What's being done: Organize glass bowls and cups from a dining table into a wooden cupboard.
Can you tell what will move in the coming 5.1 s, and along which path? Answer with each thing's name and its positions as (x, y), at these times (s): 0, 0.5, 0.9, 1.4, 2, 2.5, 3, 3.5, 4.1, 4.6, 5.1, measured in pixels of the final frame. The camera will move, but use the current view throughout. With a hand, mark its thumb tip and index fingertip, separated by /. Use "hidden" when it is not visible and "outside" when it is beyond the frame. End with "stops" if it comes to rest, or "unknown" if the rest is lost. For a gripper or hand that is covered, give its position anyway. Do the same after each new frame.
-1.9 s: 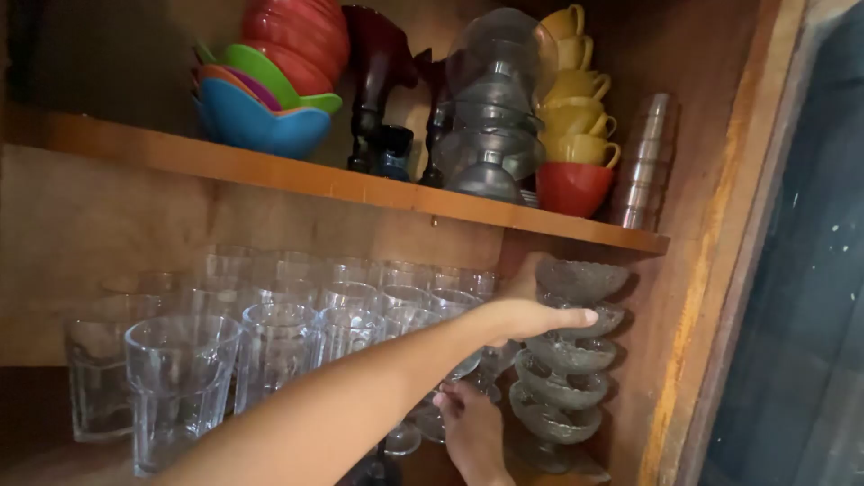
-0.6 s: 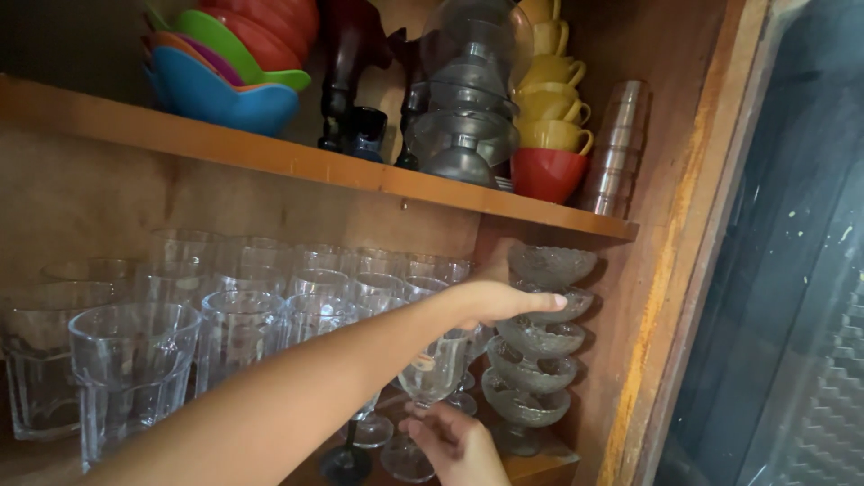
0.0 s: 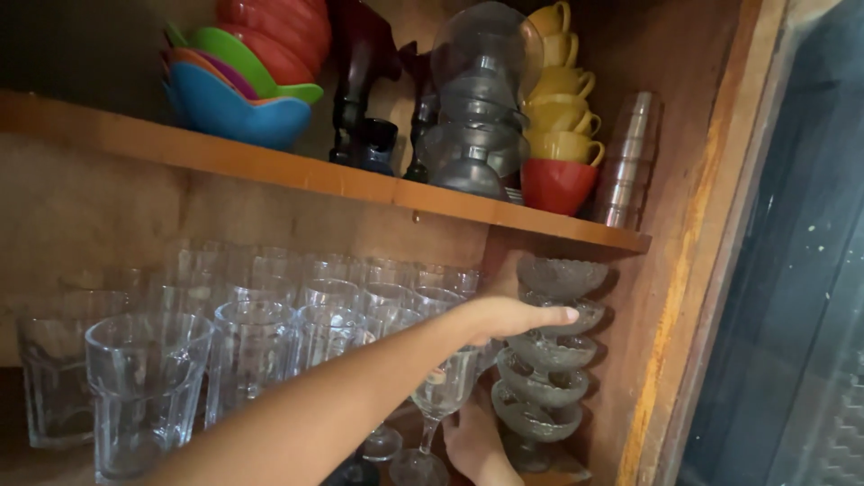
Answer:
stack of glass dessert bowls: (549, 358) (550, 355) (550, 358) (557, 355) (536, 344) (536, 344) (539, 344) (543, 343) (552, 337) (499, 360) (499, 360)
wine glass with gold sticker: (443, 392) (443, 392) (443, 392) (443, 392) (443, 392) (443, 392) (443, 392) (443, 392) (443, 392) (462, 381) (487, 376)
left hand: (574, 319)/(532, 257) (575, 319)/(529, 257) (574, 320)/(530, 257) (574, 325)/(536, 269) (559, 313)/(511, 258) (556, 277)/(533, 255) (561, 285)/(523, 257) (563, 289)/(528, 264) (550, 273)/(516, 244) (451, 324)/(422, 273) (405, 426)/(385, 341)
right hand: (446, 410)/(454, 376) (441, 421)/(440, 391) (459, 432)/(457, 409) (508, 424)/(575, 395) (494, 411)/(551, 375) (502, 410)/(546, 369) (503, 413)/(547, 375) (502, 410)/(559, 365) (497, 405)/(558, 350) (433, 409)/(503, 348) (463, 405)/(526, 347)

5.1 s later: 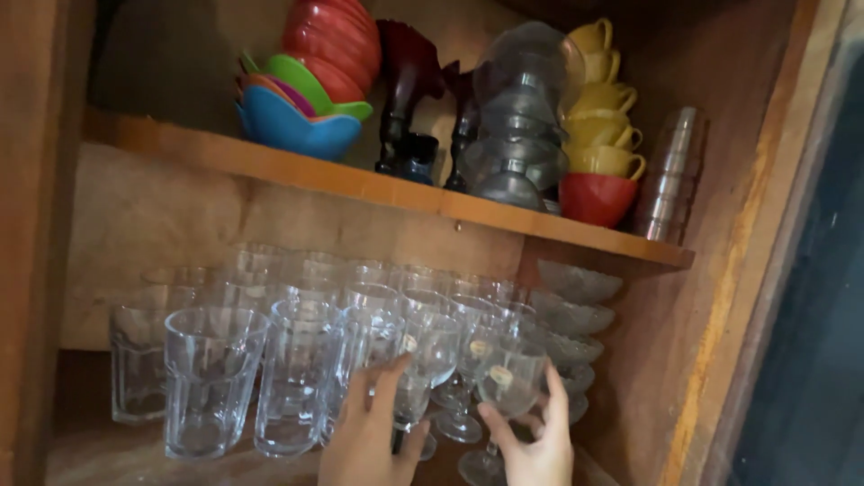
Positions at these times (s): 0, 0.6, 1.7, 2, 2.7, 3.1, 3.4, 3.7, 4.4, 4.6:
wine glass with gold sticker: (508, 386) (499, 381) (447, 392) stops
faceted glass tumbler: (212, 381) (212, 381) (175, 373) (147, 368) (132, 374) (140, 372) (138, 377) (121, 389) outside outside
tall clear glass mug: (296, 378) (296, 378) (296, 378) (296, 378) (268, 376) (197, 395) (158, 398) (133, 416) stops
tall clear glass mug: (358, 364) (358, 364) (358, 364) (358, 364) (358, 364) (358, 364) (358, 364) (358, 364) (281, 403) (241, 408)
left hand: (423, 429)/(407, 345) (419, 435)/(394, 354) (245, 410)/(158, 349) (205, 417)/(105, 370) (176, 409)/(73, 384) (180, 409)/(91, 387) (180, 415)/(90, 392) (182, 420)/(88, 400) (282, 450)/(261, 375) (269, 456)/(244, 370)
right hand: (482, 413)/(548, 360) (474, 436)/(487, 428) (202, 369)/(218, 333) (136, 377)/(154, 353) (280, 357)/(298, 338) (221, 352)/(245, 340) (197, 354)/(219, 343) (211, 350)/(232, 296) (284, 364)/(313, 355) (241, 368)/(259, 356)

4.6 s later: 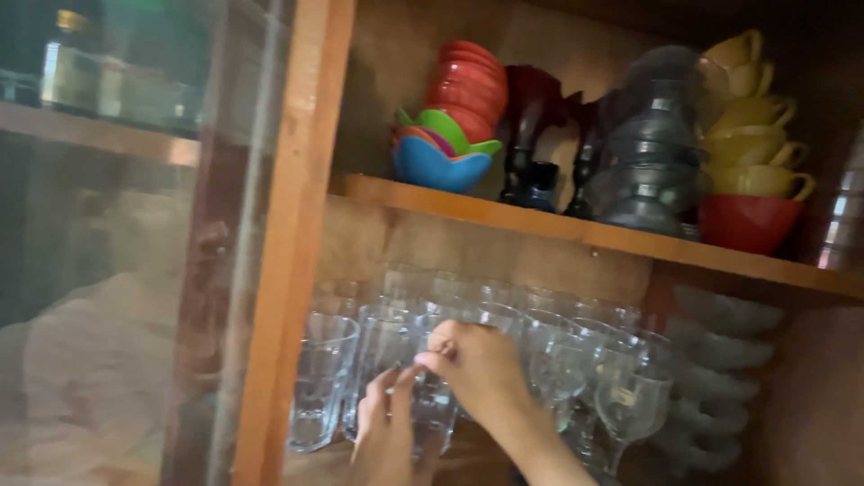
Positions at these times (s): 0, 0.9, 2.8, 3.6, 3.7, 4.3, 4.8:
wine glass with gold sticker: (630, 402) (630, 402) (630, 402) (630, 402) (630, 402) (627, 437) (622, 435)
small black-stemmed glass: (555, 405) (527, 419) hidden (673, 456) stops
tall clear glass mug: (432, 389) (458, 398) stops
wine glass with sticker: (595, 362) (595, 362) (584, 389) (571, 392) (569, 391) (625, 386) (631, 387)
wine glass with sticker: (556, 358) (540, 371) (493, 382) stops
left hand: (436, 439)/(418, 361) (556, 364)/(552, 333) (565, 370)/(585, 364) (558, 366)/(565, 361) (554, 368)/(559, 363) (584, 372)/(592, 368) (589, 381)/(605, 365)
right hand: (423, 357)/(434, 350) (511, 460)/(548, 442) unknown

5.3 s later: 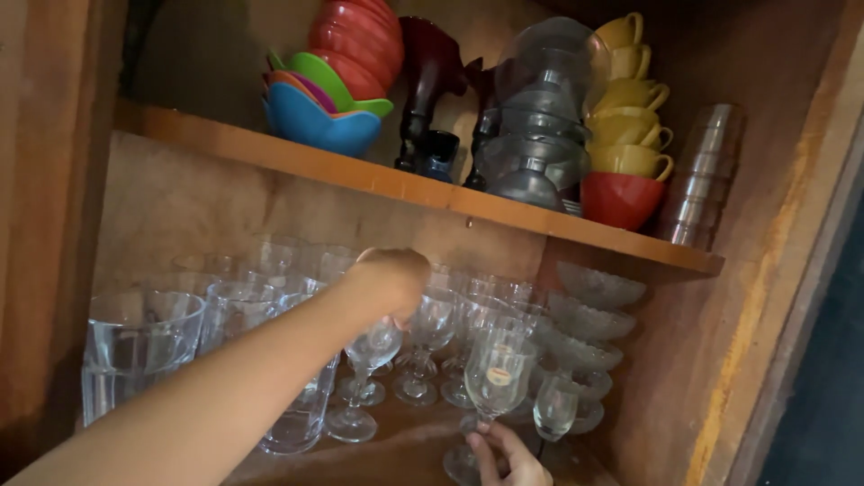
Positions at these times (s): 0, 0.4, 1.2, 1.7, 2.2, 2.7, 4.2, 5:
wine glass with gold sticker: (497, 382) (501, 382) (474, 380) (412, 352) (412, 342) (413, 336) (399, 332) (401, 338)
small black-stemmed glass: (555, 409) (555, 409) (555, 409) (555, 409) (555, 409) (555, 409) (403, 377) (361, 363)
tall clear glass mug: (302, 385) (302, 385) (302, 385) (305, 366) (313, 356) (321, 348) (305, 349) (305, 349)
wine glass with sticker: (373, 342) (429, 346) (451, 336) stops
left hand: (397, 327)/(393, 311) (448, 327)/(450, 296) (407, 299)/(414, 267) (333, 361)/(335, 308) (336, 352)/(341, 304) (338, 341)/(339, 295) (387, 430)/(397, 405) (348, 436)/(350, 392)
right hand: (474, 438)/(484, 423) (478, 436)/(487, 424) (451, 433)/(463, 418) (393, 406)/(399, 395) (395, 393)/(402, 386) (396, 389)/(402, 379) (403, 425)/(413, 407) (388, 390)/(396, 385)

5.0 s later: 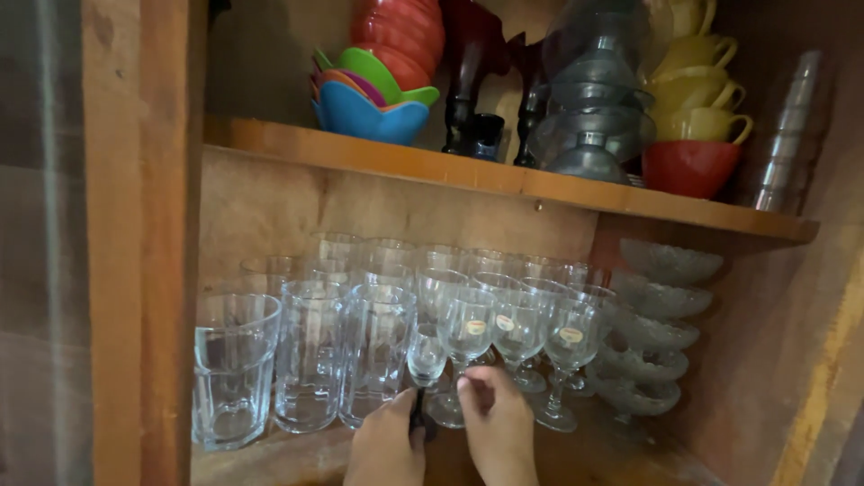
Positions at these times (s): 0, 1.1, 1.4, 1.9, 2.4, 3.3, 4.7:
left hand: (419, 430)/(416, 387) (419, 412)/(415, 398) (348, 417)/(322, 381) (297, 401)/(220, 370) (287, 406)/(258, 371) outside/(227, 454) unknown
right hand: (455, 384)/(461, 379) (457, 392)/(475, 378) (409, 398)/(426, 394) (321, 408)/(333, 388) (342, 399)/(353, 391) outside/(445, 474) unknown

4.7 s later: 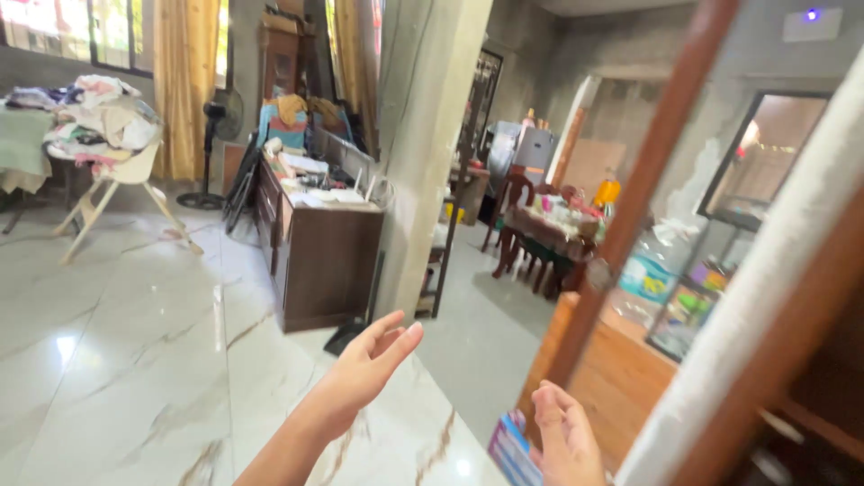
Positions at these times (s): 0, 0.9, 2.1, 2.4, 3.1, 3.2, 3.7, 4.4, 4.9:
left hand: (413, 333)/(398, 319) (438, 210)/(438, 216) (513, 193)/(513, 197) (525, 194)/(525, 199) (544, 195)/(543, 198) (545, 196)/(544, 199) (552, 210)/(551, 215) (552, 237)/(556, 233) (549, 233)/(556, 232)
right hand: (549, 395)/(545, 390) (537, 265)/(544, 269) (564, 225)/(570, 231) (568, 224)/(574, 231) (580, 207)/(582, 208) (579, 208)/(582, 210) (572, 222)/(577, 224) (554, 245)/(563, 249) (548, 233)/(561, 238)

